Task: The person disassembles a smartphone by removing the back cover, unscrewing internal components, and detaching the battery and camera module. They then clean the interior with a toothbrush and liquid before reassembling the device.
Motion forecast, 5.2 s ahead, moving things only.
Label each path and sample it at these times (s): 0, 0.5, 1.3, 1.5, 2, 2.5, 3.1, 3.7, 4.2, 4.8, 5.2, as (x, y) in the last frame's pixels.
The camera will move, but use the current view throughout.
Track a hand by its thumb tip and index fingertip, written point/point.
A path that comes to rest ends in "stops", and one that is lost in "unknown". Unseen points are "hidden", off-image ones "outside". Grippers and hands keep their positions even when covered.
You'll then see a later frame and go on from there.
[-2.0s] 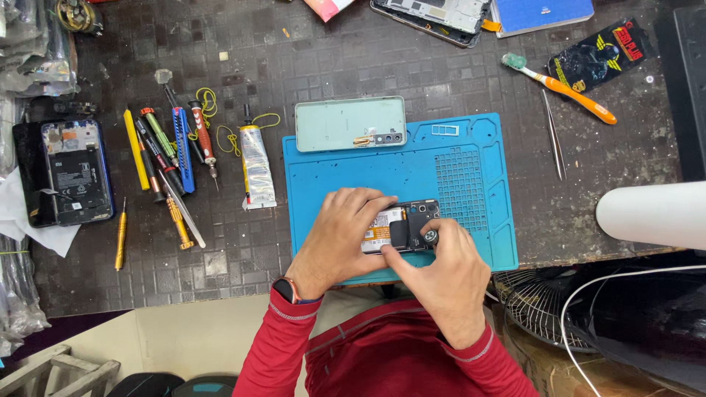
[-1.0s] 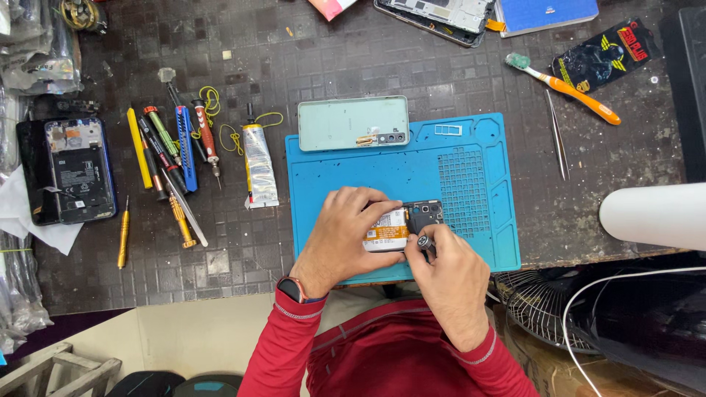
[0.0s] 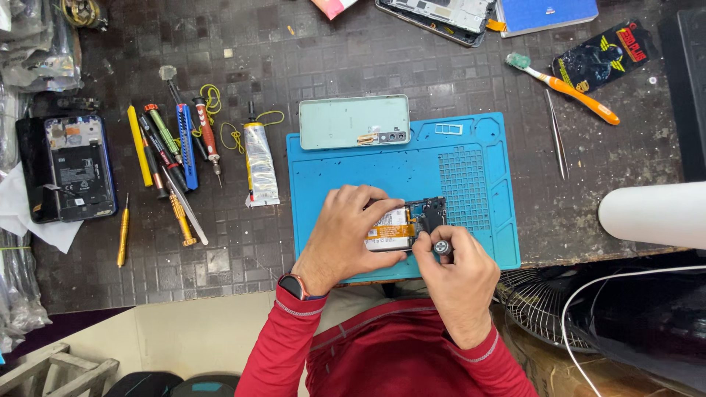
opened smartphone with white battery and orange ribbon cable: (394, 227) (394, 227) (394, 226) (394, 226) (395, 228) (394, 225) (395, 227) (401, 228) (394, 214) (411, 208) (407, 218)
gray precision screwdriver: (442, 249) (509, 241) (520, 197) (494, 166) (428, 104) (471, 128) (497, 186) (493, 190) (495, 189) (531, 187) (523, 218)
black motherboard cover plate: (431, 219) (489, 209) (477, 179) (449, 158) (390, 104) (382, 113) stops
right hand: (425, 235)/(439, 240) (488, 221)/(496, 232) (493, 189)/(503, 192) (465, 161)/(475, 165) (406, 101)/(421, 108) (446, 121)/(451, 123) (480, 177)/(494, 165) (493, 178)/(499, 167) (498, 178)/(496, 171) (513, 188)/(541, 164) (507, 218)/(534, 202)

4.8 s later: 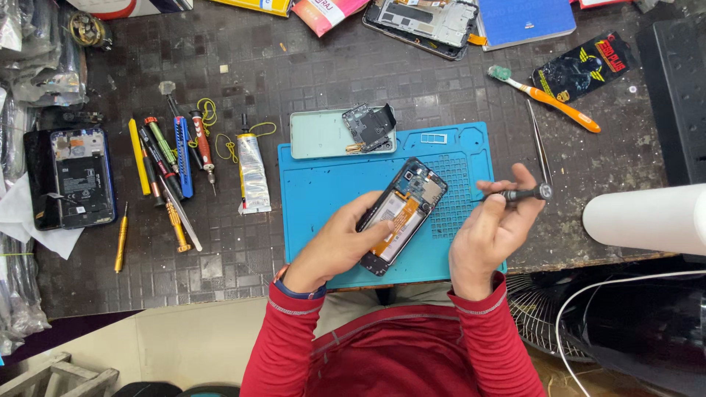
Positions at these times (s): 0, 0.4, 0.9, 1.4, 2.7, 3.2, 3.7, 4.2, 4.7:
opened smartphone with white battery and orange ribbon cable: (398, 216) (394, 226) (390, 223) (381, 228) stops
gray precision screwdriver: (513, 195) (504, 225) (442, 216) (412, 211) hidden hidden hidden hidden hidden
left hand: (393, 223)/(398, 197) (385, 230)/(393, 197) (386, 240)/(384, 199) (365, 263)/(349, 207) (362, 263)/(346, 212) stops
right hand: (495, 197)/(521, 174) (488, 225)/(514, 209) (428, 220)/(492, 188) (395, 221)/(441, 182) (341, 235)/(340, 218) (342, 237)/(338, 221) (353, 247)/(344, 226) (352, 243)/(343, 219) (349, 240)/(346, 220)

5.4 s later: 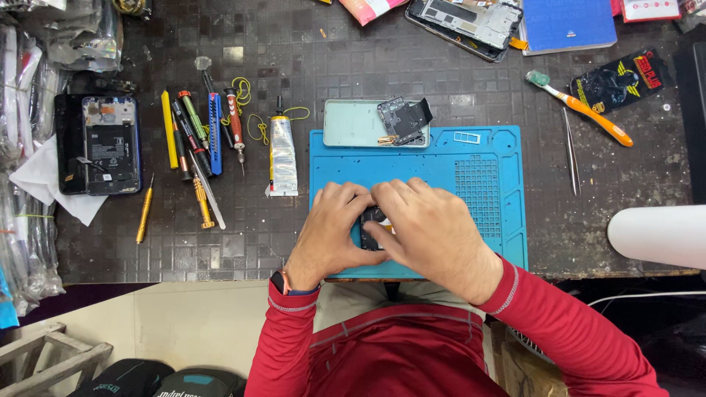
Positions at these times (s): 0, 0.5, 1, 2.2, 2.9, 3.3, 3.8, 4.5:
gray precision screwdriver: hidden (413, 189) (424, 177) hidden hidden hidden hidden (394, 184)
left hand: (383, 253)/(376, 202) (377, 221)/(375, 207) (368, 215)/(366, 211) (344, 200)/(345, 189) (342, 201)/(345, 189) (349, 201)/(346, 191) (351, 206)/(355, 192) (360, 211)/(363, 191)
right hand: (377, 228)/(381, 201) (411, 199)/(426, 171) (408, 189)/(441, 152) (356, 220)/(353, 199) (369, 225)/(350, 203) (373, 216)/(363, 198) (375, 215)/(370, 190) (394, 194)/(400, 170)

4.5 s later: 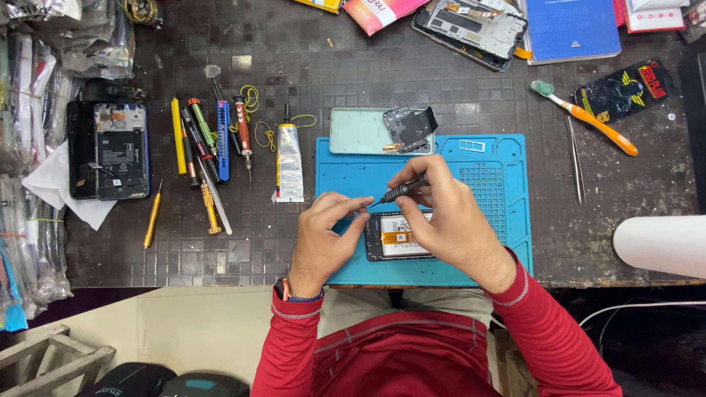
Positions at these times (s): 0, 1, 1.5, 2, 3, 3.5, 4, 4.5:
gray precision screwdriver: (400, 191) (402, 191) (432, 185) (435, 199) (395, 240) (394, 238) (392, 239) hidden
left hand: (366, 217)/(369, 197) (361, 207)/(361, 200) (355, 199)/(357, 197) (365, 129)/(361, 123) (382, 264)/(377, 208) stops
right hand: (400, 200)/(407, 176) (403, 198)/(410, 180) (430, 192)/(444, 167) (432, 205)/(450, 179) (385, 248)/(400, 225) (387, 248)/(399, 223) (386, 250)/(394, 225) (383, 253)/(379, 231)

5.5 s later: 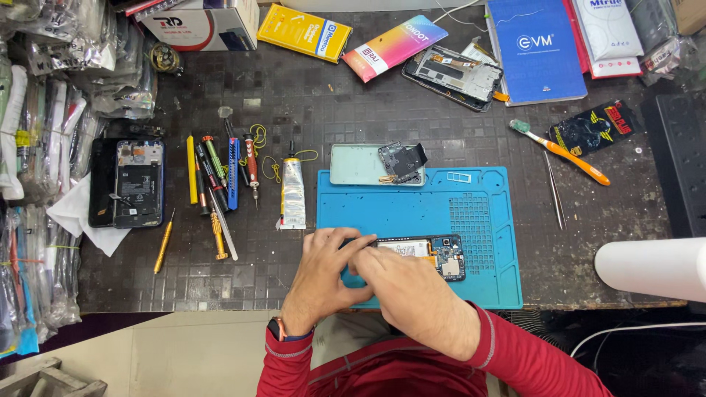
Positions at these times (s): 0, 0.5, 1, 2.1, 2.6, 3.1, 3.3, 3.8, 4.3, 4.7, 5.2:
gray precision screwdriver: hidden hidden hidden (413, 253) (413, 271) (411, 275) (394, 278) hidden hidden hidden hidden
left hand: (372, 288)/(373, 237) (371, 287)/(372, 238) (372, 288)/(373, 238) (358, 263)/(358, 263) (357, 262)/(365, 253) (364, 266)/(369, 254) stops
right hand: (376, 284)/(364, 266) (375, 283)/(364, 260) (365, 277)/(368, 253) (403, 265)/(425, 234) (399, 281)/(421, 253) (395, 283)/(419, 262) (382, 290)/(400, 277) (390, 293)/(375, 276) (391, 283)/(382, 268) (388, 291)/(376, 270) (389, 287)/(387, 266)

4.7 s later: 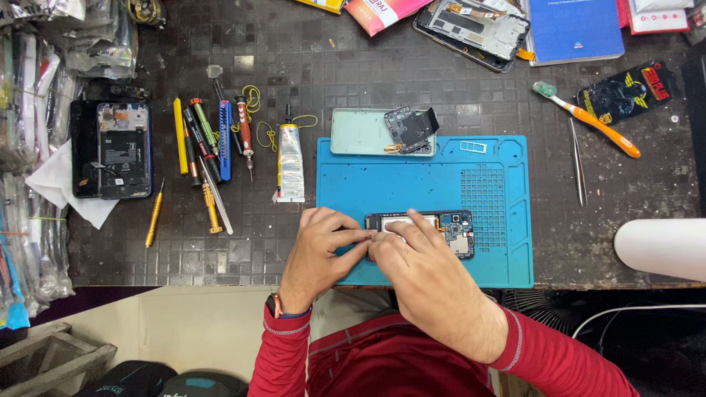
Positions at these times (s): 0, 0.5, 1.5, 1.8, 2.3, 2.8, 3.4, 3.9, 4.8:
opened smartphone with white battery and orange ribbon cable: (419, 236) (419, 236) (419, 236) (419, 236) (419, 236) (419, 236) (419, 236) (425, 236) (402, 216)
gray precision screwdriver: hidden hidden (401, 247) (407, 238) (441, 236) (477, 243) (560, 208) (546, 190) (511, 173)
left hand: (367, 243)/(371, 232) (368, 245)/(373, 233) (372, 257)/(378, 245) (373, 258)/(377, 246) (368, 235)/(371, 226) (363, 132)/(358, 117) (424, 242)/(410, 184) (421, 270)/(418, 208) (422, 222)/(421, 202)
right hand: (392, 271)/(379, 249) (394, 267)/(392, 244) (400, 257)/(404, 235) (405, 246)/(414, 226) (438, 242)/(454, 222) (474, 246)/(493, 231) (566, 211)/(578, 209) (546, 199)/(557, 210) (558, 191)/(575, 178)

